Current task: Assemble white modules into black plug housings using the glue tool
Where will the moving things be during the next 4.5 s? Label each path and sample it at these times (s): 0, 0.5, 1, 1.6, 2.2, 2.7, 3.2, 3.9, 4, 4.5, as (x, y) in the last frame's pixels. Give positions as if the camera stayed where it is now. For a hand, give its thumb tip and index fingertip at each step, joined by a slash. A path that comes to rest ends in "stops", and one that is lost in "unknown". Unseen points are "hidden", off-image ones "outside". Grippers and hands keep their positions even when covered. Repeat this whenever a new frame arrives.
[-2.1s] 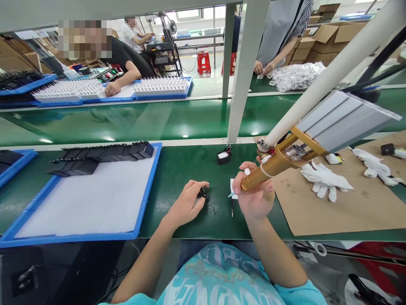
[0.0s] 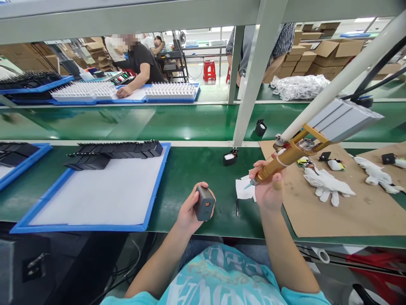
gold and silver glue dispenser: (306, 142) (311, 133) (306, 121) (298, 91) stops
black plug housing with white module: (204, 203) (200, 196) (200, 190) (211, 188) (213, 190) (208, 202) (239, 180) (261, 173) (264, 176) (260, 179)
black plug housing with white module: (261, 129) (261, 129) (261, 129) (261, 129) (261, 129) (261, 129) (261, 129) (206, 135) (210, 152) (216, 190)
left hand: (200, 190)/(206, 187) (196, 189)/(200, 184) (197, 184)/(199, 178) (214, 194)/(212, 171) (205, 194)/(211, 180) (198, 187)/(203, 179) (195, 163)/(195, 149) (206, 147)/(201, 129) (206, 166)/(204, 143) (217, 201)/(212, 180)
right hand: (277, 172)/(272, 158) (266, 165)/(279, 154) (265, 162)/(285, 147) (221, 199)/(210, 187) (221, 202)/(215, 191) (218, 212)/(210, 202) (246, 186)/(245, 178) (263, 181)/(254, 180) stops

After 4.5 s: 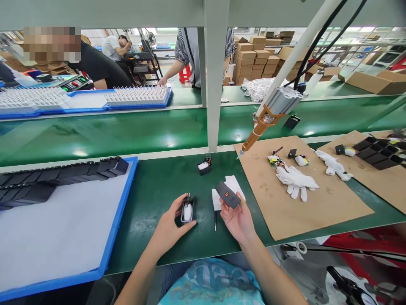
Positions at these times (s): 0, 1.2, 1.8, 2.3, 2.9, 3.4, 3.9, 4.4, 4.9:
gold and silver glue dispenser: (268, 117) (268, 117) (268, 117) (268, 117) (268, 117) (268, 117) (265, 116) (256, 131) (243, 163)
black plug housing with white module: (228, 196) (163, 226) (69, 191) (36, 190) (45, 193) stops
black plug housing with white module: (204, 167) (204, 167) (204, 167) (204, 167) (199, 166) (172, 184) (156, 220) stops
left hand: (192, 220)/(187, 195) (167, 227)/(165, 210) (81, 192)/(71, 184) (53, 183)/(20, 178) (173, 215)/(176, 194) (177, 189)/(170, 172) (143, 219)/(160, 204) (143, 219)/(164, 200) (143, 221)/(162, 204)
right hand: (235, 191)/(227, 193) (194, 233)/(184, 229) (204, 228)/(201, 221) (207, 221)/(203, 216) (193, 174)/(198, 153) (251, 138)/(269, 127) (245, 137)/(259, 125) (238, 152)/(246, 139) (233, 170)/(233, 155)

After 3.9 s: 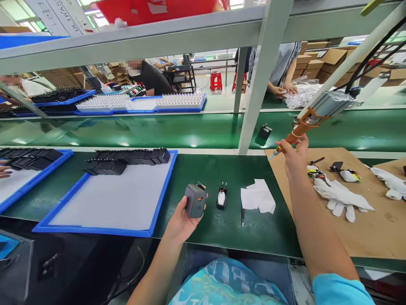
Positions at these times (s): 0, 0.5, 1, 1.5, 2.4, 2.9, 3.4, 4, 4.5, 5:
gold and silver glue dispenser: (310, 119) (305, 131) (302, 149) (303, 156) (312, 142) (310, 144) (312, 143) (308, 148) (284, 172) (266, 172)
black plug housing with white module: (195, 201) (195, 201) (194, 203) (195, 199) (226, 162) (235, 163) stops
black plug housing with white module: (264, 133) (264, 133) (264, 133) (264, 133) (264, 133) (264, 133) (225, 124) (203, 218) stops
left hand: (188, 196)/(198, 189) (187, 196)/(201, 187) (186, 199)/(199, 190) (200, 202)/(193, 186) (229, 168)/(227, 154) (218, 136)/(210, 127) (209, 143)/(204, 132) (204, 230)/(204, 200) (202, 220)/(201, 208) (209, 222)/(205, 209)
right hand: (281, 140)/(298, 130) (274, 154)/(283, 143) (271, 168)/(271, 154) (269, 177)/(268, 163) (270, 163)/(272, 159) (268, 165)/(267, 162) (269, 164)/(272, 162) (268, 168)/(273, 155) (262, 194)/(247, 174) (253, 193)/(235, 175)

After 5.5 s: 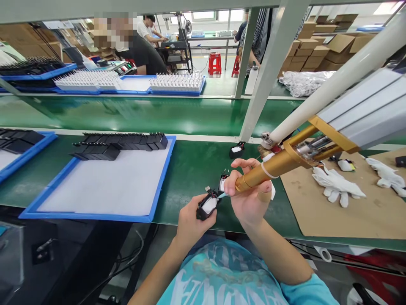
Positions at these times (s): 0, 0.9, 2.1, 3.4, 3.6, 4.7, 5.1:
gold and silver glue dispenser: (310, 147) (306, 150) (321, 148) (327, 147) (333, 145) (331, 142) (335, 144)
black plug housing with white module: (207, 205) (211, 204) (205, 198) (206, 201) (205, 203) (112, 150) (122, 151)
left hand: (211, 209)/(209, 198) (218, 206)/(212, 193) (203, 199)/(207, 191) (205, 193)/(206, 190) (198, 186)/(206, 187) (122, 148)/(117, 142) (183, 174)/(176, 154)
right hand: (268, 180)/(247, 166) (261, 186)/(237, 173) (297, 175)/(273, 165) (299, 175)/(283, 164) (303, 174)/(289, 159) stops

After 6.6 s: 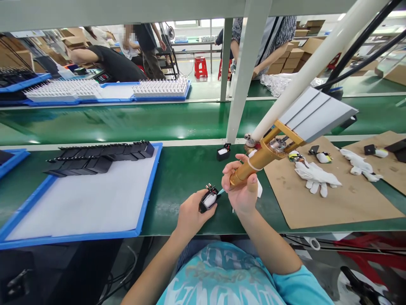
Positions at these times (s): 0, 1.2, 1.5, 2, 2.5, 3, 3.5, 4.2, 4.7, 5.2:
left hand: (213, 204)/(209, 192) (217, 202)/(212, 192) (209, 204)/(206, 192) (207, 193)/(213, 186) (210, 197)/(213, 186) (210, 196)/(208, 194) (210, 196)/(208, 196) (212, 200)/(213, 193) (207, 186)/(208, 185) (200, 187)/(207, 188)
right hand: (254, 173)/(239, 160) (250, 181)/(233, 165) (259, 178)/(240, 166) (263, 173)/(249, 165) (265, 174)/(252, 164) (264, 173)/(252, 165) (264, 172)/(252, 165) stops

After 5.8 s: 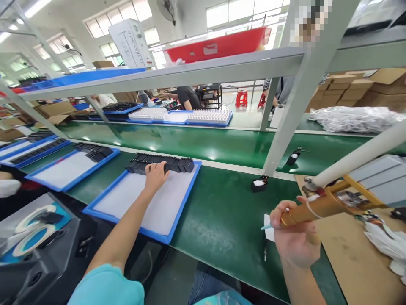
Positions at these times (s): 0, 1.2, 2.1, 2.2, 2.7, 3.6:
gold and silver glue dispenser: (348, 197) (334, 195) (333, 198) (333, 196) (328, 194) (324, 192)
black plug housing with white module: (259, 184) (243, 210) (237, 234) (237, 233) (237, 229) (236, 226)
black plug housing with white module: (161, 169) (171, 173) stops
left hand: (169, 171)/(166, 164) (247, 218)/(248, 209) (242, 240)/(240, 229) (242, 241)/(240, 230) (241, 235)/(239, 222) (239, 232)/(237, 220)
right hand: (313, 222)/(298, 198) (310, 222)/(294, 205) (294, 223)/(277, 200) (292, 222)/(275, 206) (293, 221)/(272, 198) (298, 224)/(276, 204)

